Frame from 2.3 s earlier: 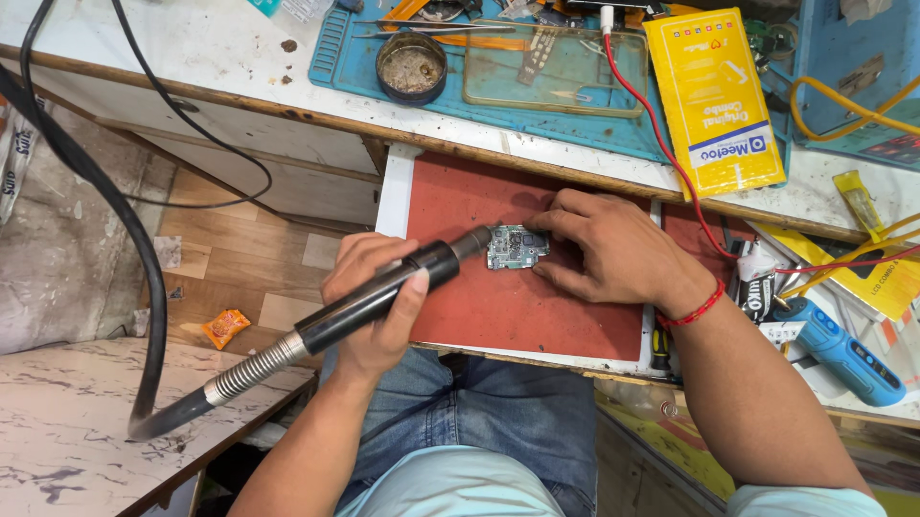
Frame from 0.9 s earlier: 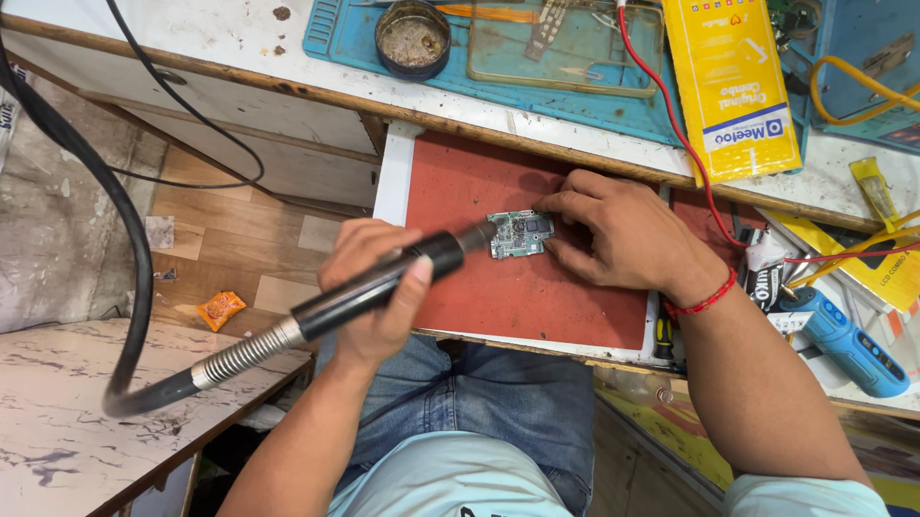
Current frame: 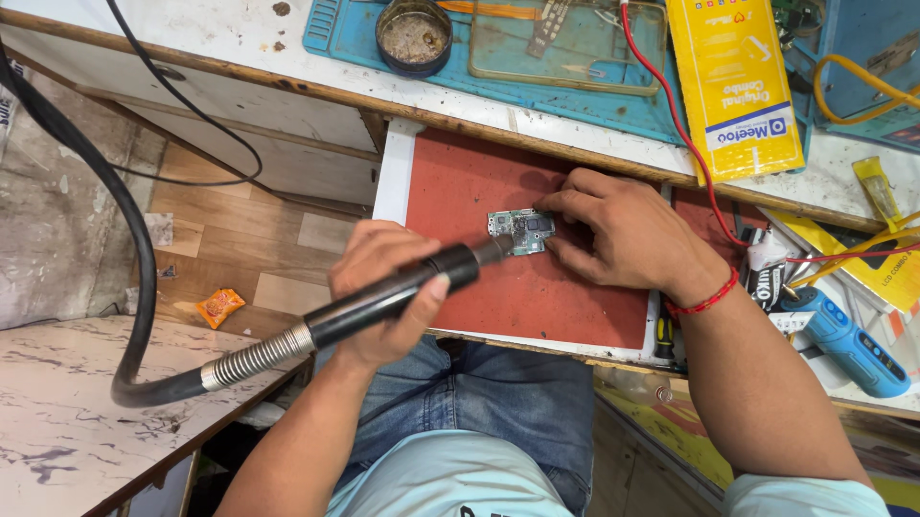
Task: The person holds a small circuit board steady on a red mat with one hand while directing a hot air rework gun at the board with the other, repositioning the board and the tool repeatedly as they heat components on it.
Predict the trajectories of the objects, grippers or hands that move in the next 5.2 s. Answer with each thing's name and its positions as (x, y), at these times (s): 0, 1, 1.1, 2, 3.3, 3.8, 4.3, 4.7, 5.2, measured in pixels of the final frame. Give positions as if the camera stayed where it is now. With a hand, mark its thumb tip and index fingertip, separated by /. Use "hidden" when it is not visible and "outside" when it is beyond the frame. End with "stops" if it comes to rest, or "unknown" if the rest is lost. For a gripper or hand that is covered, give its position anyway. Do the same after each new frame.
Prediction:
black hot air rework gun: (368, 304) (383, 304) (375, 305) (365, 300) (368, 301) (364, 303) (337, 298) (344, 297) (365, 310)
left hand: (442, 278)/(431, 243) (459, 287)/(447, 250) (452, 283)/(439, 248) (441, 276)/(430, 242) (444, 279)/(431, 242) (437, 286)/(428, 252) (409, 267)/(405, 245) (419, 272)/(411, 251) (442, 279)/(429, 249)

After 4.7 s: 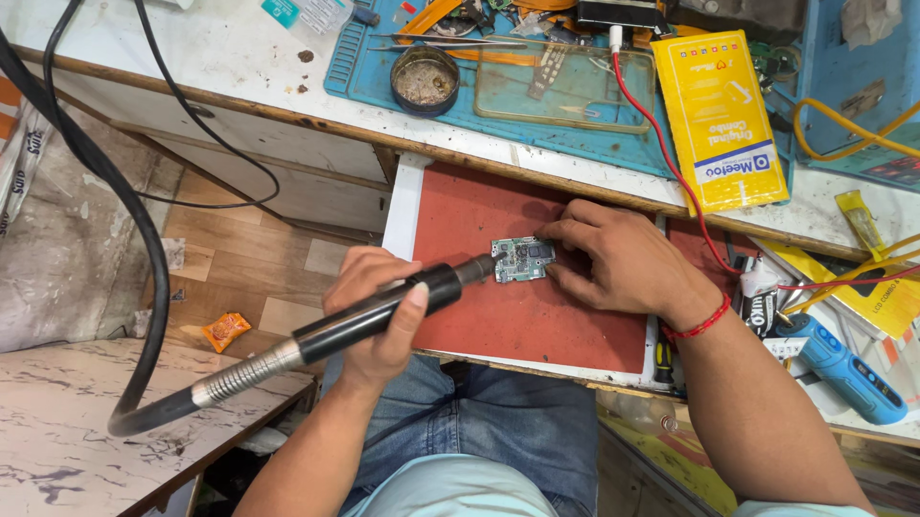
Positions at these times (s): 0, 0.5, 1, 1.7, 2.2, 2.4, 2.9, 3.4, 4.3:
black hot air rework gun: (356, 319) (376, 331) (387, 324) (394, 325) (395, 325) (387, 318) (380, 326) (384, 321) (377, 327)
left hand: (428, 296)/(420, 276) (449, 302)/(437, 274) (461, 307)/(448, 271) (464, 305)/(448, 269) (465, 306)/(450, 268) (459, 292)/(443, 258) (456, 303)/(447, 273) (456, 300)/(442, 267) (446, 299)/(434, 271)

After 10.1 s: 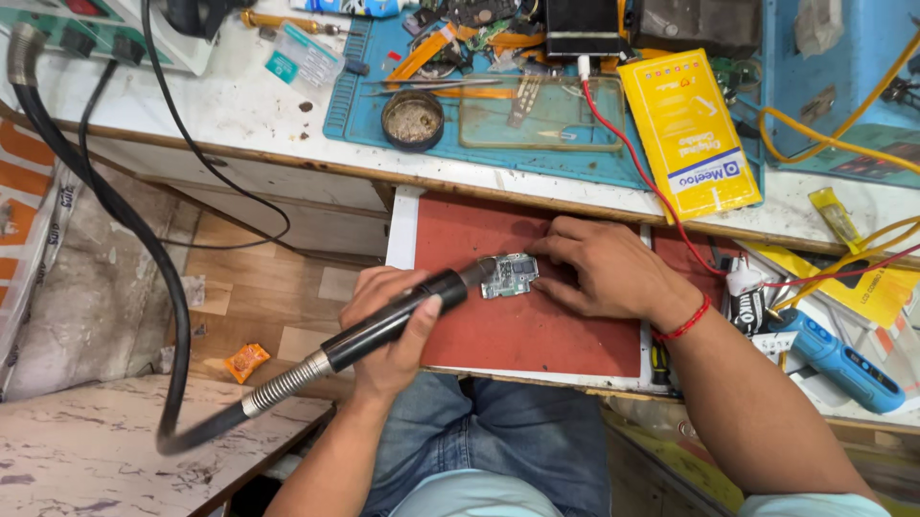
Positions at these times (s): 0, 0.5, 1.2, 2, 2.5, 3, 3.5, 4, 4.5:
black hot air rework gun: (377, 330) (373, 325) (388, 335) (383, 331) (389, 337) (393, 352) (392, 344) (384, 331) (373, 337)
left hand: (441, 309)/(430, 283) (441, 304)/(427, 279) (449, 313)/(434, 284) (449, 307)/(431, 280) (453, 314)/(435, 284) (451, 329)/(442, 302) (451, 318)/(439, 291) (448, 307)/(431, 280) (432, 309)/(422, 287)

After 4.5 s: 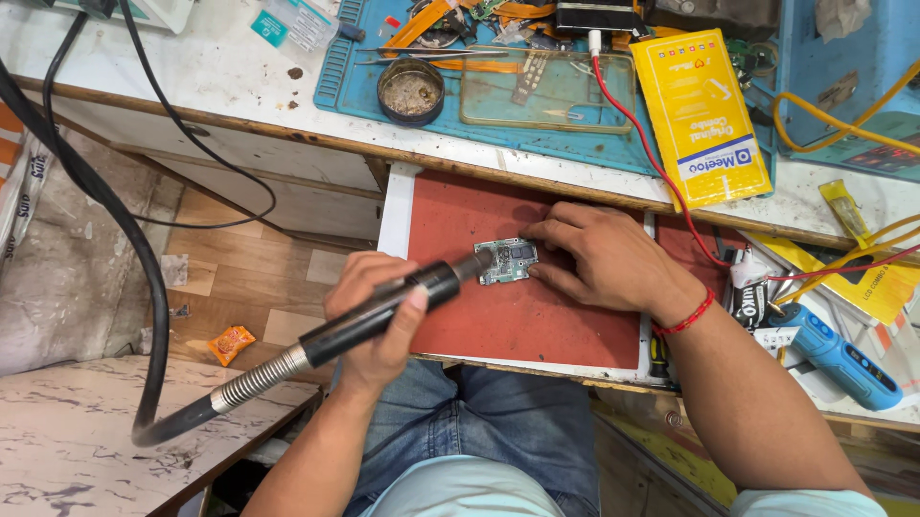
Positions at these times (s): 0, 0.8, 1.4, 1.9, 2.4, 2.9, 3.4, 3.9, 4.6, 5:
black hot air rework gun: (359, 322) (368, 339) (361, 325) (368, 327) (362, 326) (370, 320) (366, 314) (365, 317) (358, 322) (373, 337)

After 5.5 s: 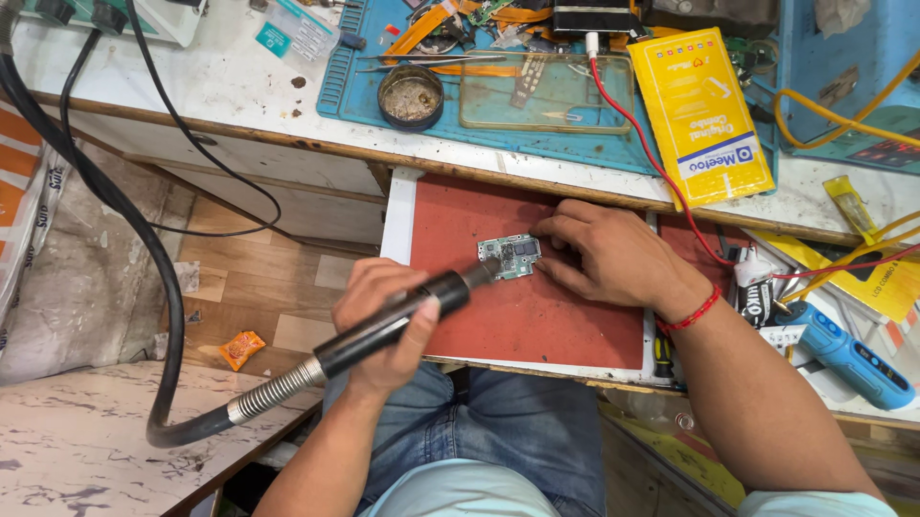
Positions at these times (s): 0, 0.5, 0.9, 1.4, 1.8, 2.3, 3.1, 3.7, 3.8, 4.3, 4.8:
black hot air rework gun: (372, 335) (379, 335) (374, 329) (373, 333) (365, 317) (385, 316) (377, 324) (384, 330) (371, 319) stops

